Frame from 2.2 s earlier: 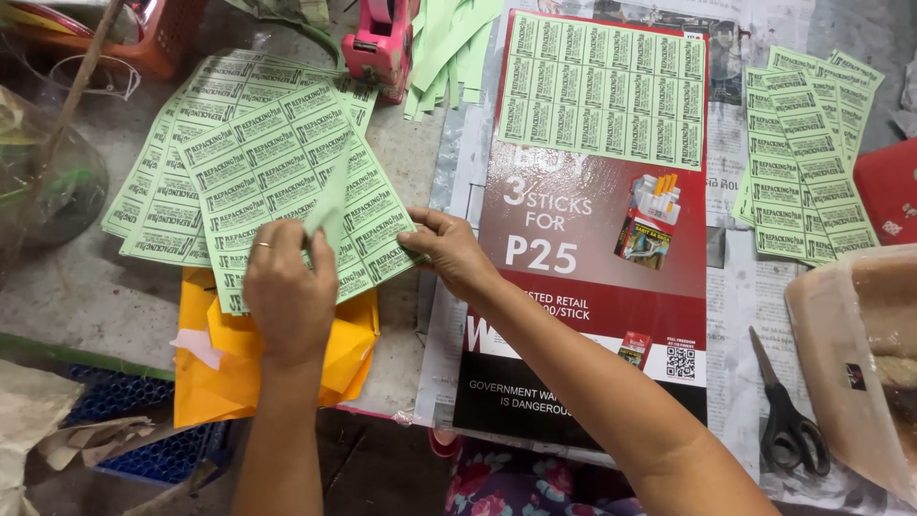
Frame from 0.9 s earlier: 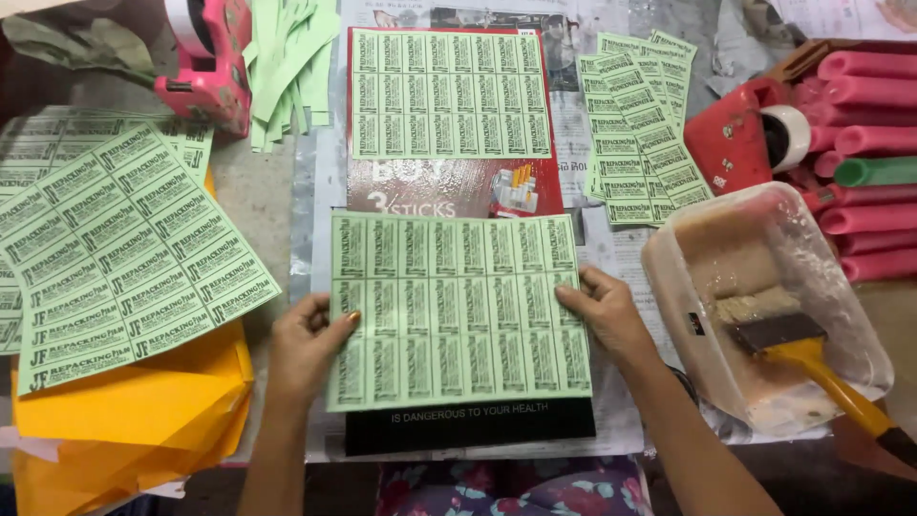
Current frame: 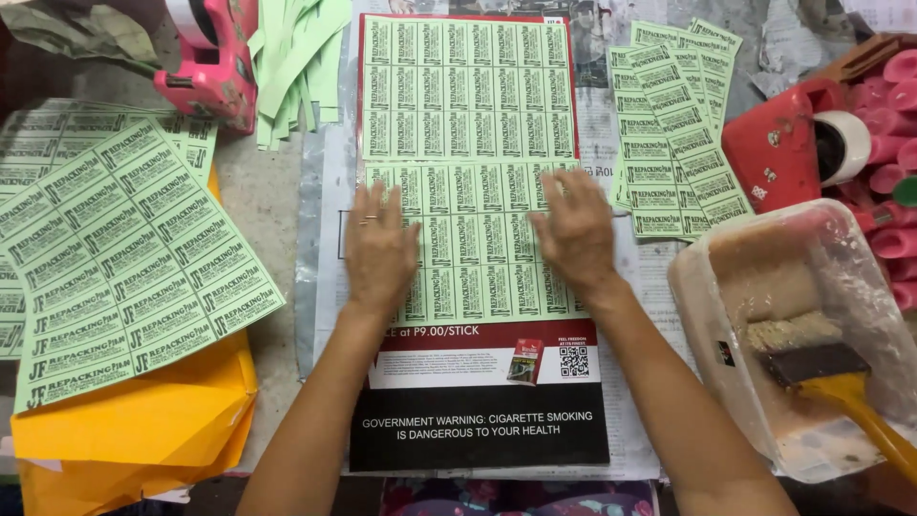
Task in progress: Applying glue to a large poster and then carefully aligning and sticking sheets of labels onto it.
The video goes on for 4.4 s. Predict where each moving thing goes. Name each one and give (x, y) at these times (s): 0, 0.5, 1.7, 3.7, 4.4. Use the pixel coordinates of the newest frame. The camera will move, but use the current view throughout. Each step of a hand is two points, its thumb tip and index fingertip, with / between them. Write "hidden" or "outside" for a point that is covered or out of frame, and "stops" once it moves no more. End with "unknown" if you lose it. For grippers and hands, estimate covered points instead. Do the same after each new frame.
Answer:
left hand: (418, 222)/(401, 187) (456, 229)/(422, 187) (448, 225)/(407, 183) (330, 459)/(323, 421) (367, 447)/(365, 402)
right hand: (526, 209)/(539, 172) (471, 235)/(490, 186) (471, 234)/(487, 182) (711, 181)/(707, 183) (747, 143)/(737, 107)

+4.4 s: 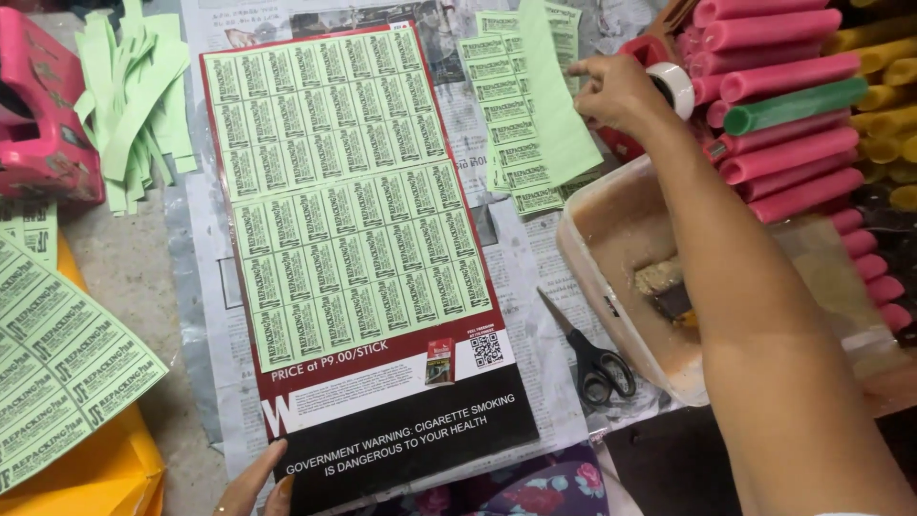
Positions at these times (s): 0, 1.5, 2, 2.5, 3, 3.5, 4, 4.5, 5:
green label strip: (556, 89) (478, 349) (489, 380) (436, 352) (410, 229) (265, 178) (257, 262) (339, 364) (389, 367)
green label strip: hidden hidden hidden hidden (494, 258) (509, 78) (492, 148) stops
left hand: (292, 485)/(282, 441) (409, 343)/(431, 322) (441, 378)/(447, 357) (348, 315)/(351, 319) (276, 195)/(230, 124) (116, 179)/(117, 179) (162, 257)/(158, 253) (198, 407)/(196, 399) (271, 399)/(263, 403)
right hand: (583, 103)/(568, 71) (496, 337)/(475, 307) (507, 364)/(478, 323) (508, 360)/(468, 291) (463, 229)/(425, 182) (527, 109)/(534, 78) (383, 207)/(374, 126) (459, 328)/(443, 287) (489, 330)/(488, 290)

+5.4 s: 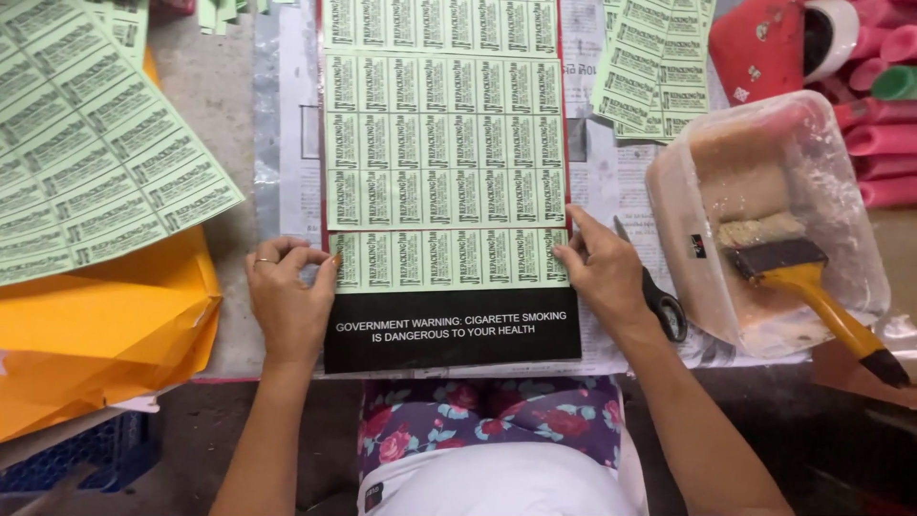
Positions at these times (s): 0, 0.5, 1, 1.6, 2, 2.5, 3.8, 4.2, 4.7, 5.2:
green label strip: (633, 57) (633, 57) (633, 57) (633, 57) (633, 57) (645, 39) (433, 273) (453, 337) (450, 331) (449, 328)
left hand: (333, 264)/(324, 264) (366, 289)/(380, 262) (365, 292)/(377, 263) (363, 290)/(376, 264) (421, 280)/(416, 277) (483, 303)/(470, 281) (369, 261)/(366, 236) (334, 335)/(328, 331) (337, 327)/(326, 328) (374, 345)/(378, 329)
right hand: (554, 252)/(564, 206) (522, 274)/(511, 251) (509, 287)/(500, 261) (512, 285)/(502, 261) (512, 255)/(508, 248) (621, 110)/(609, 108) (566, 284)/(589, 217) (568, 329)/(580, 280) (554, 324)/(566, 277) (537, 350)/(518, 328)

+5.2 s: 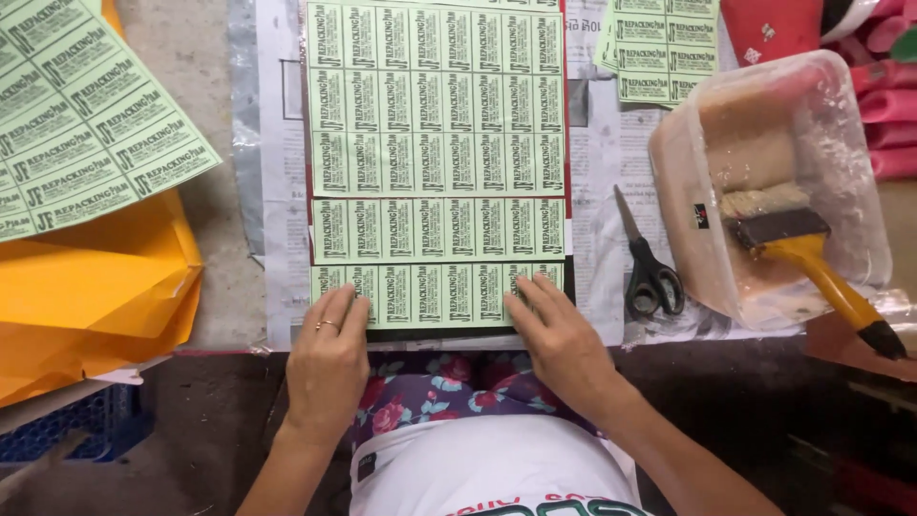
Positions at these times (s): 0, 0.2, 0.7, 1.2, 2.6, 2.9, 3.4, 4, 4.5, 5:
large green label sheet: (436, 100) (436, 100) (436, 100) (436, 100) (413, 105) outside hidden hidden hidden hidden
green label strip: (438, 229) (438, 229) (438, 229) (438, 229) (417, 235) outside hidden hidden hidden hidden
green label strip: (437, 295) (435, 292) (438, 296) (438, 296) (416, 324) (10, 395) hidden hidden hidden hidden
red cigarette promo poster: (437, 115) (437, 115) (437, 115) (437, 115) (414, 120) outside hidden hidden hidden hidden
yellow-handled glue brush: (797, 252) (797, 252) (797, 252) (797, 252) (797, 252) (797, 252) (797, 252) (779, 243) (788, 240) outside
left hand: (359, 313)/(363, 297) (364, 312)/(365, 296) (349, 316)/(350, 302) (285, 350)/(290, 338) (308, 110)/(304, 50) outside unknown
right hand: (529, 318)/(510, 296) (527, 319)/(507, 297) (516, 319)/(504, 300) (388, 345)/(381, 317) (520, 384)/(499, 362) (535, 377)/(508, 349) (501, 359)/(476, 333) (763, 258)/(793, 223) (830, 288)/(841, 251) outside

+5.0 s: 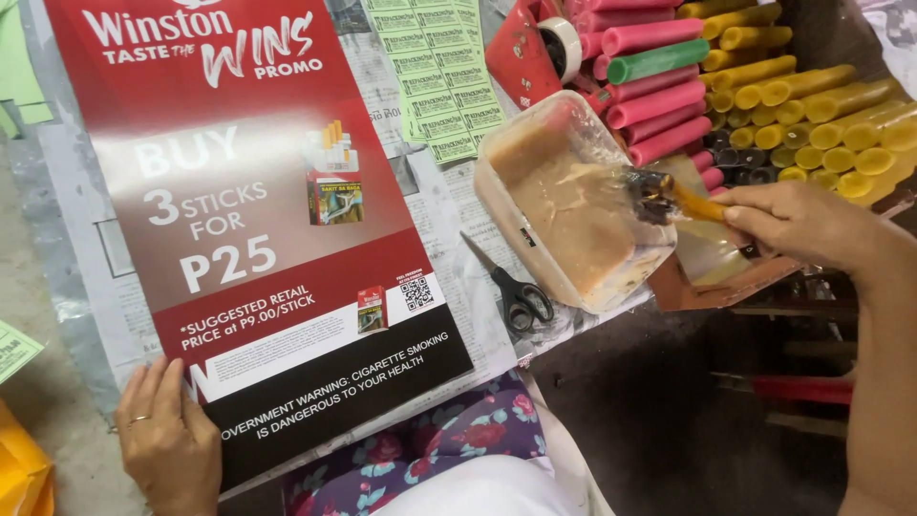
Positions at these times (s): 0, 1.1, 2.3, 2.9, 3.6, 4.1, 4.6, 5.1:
yellow-handled glue brush: (688, 202) (210, 153) (89, 31) (108, 147) (210, 17) (200, 116) (280, 47) (351, 205)
left hand: (178, 384)/(174, 360) (197, 401)/(178, 345) (186, 395)/(164, 343) (190, 395)/(168, 341) (194, 383)/(172, 343) (183, 375)/(169, 342) (190, 378)/(173, 343) (207, 409)/(197, 385)
right hand: (726, 213)/(717, 219) (282, 159)/(300, 162) (167, 61)/(171, 60) (204, 165)/(199, 159) (269, 60)/(266, 46) (277, 140)/(265, 133) (340, 92)/(335, 80) (412, 242)/(394, 216)

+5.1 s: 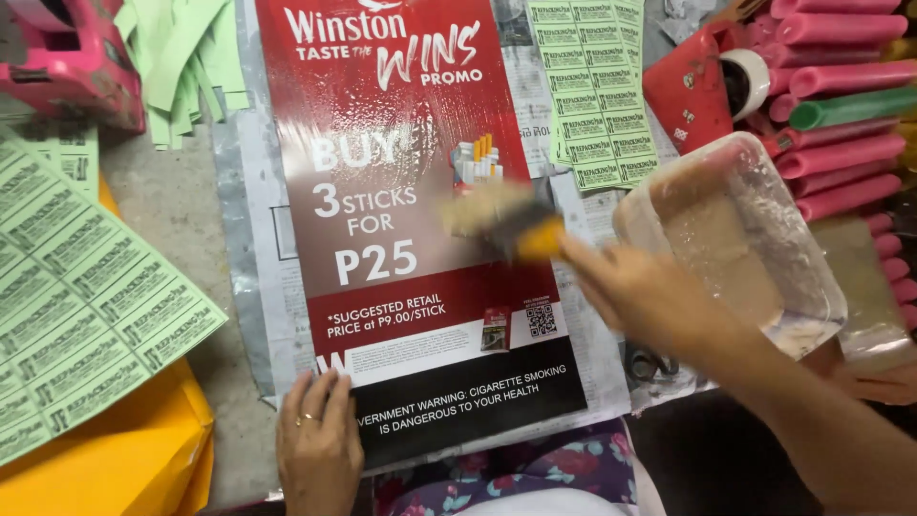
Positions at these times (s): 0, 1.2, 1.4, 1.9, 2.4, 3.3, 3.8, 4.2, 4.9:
yellow-handled glue brush: (527, 234) (389, 259) (353, 161) (435, 352) (468, 365) (424, 386) (581, 321) (533, 371) (545, 234)
left hand: (348, 399)/(344, 374) (389, 462)/(357, 408) (389, 463)/(356, 410) (390, 461)/(356, 417) (367, 469)/(358, 454) (370, 467)/(357, 462) (362, 474)/(356, 468) stops
right hand: (573, 277)/(556, 246) (430, 266)/(423, 260) (381, 182)/(394, 182) (508, 363)/(460, 347) (521, 374)/(501, 359) (478, 395)/(483, 383) (631, 345)/(613, 322) (586, 369)/(586, 362) (585, 193)/(599, 210)

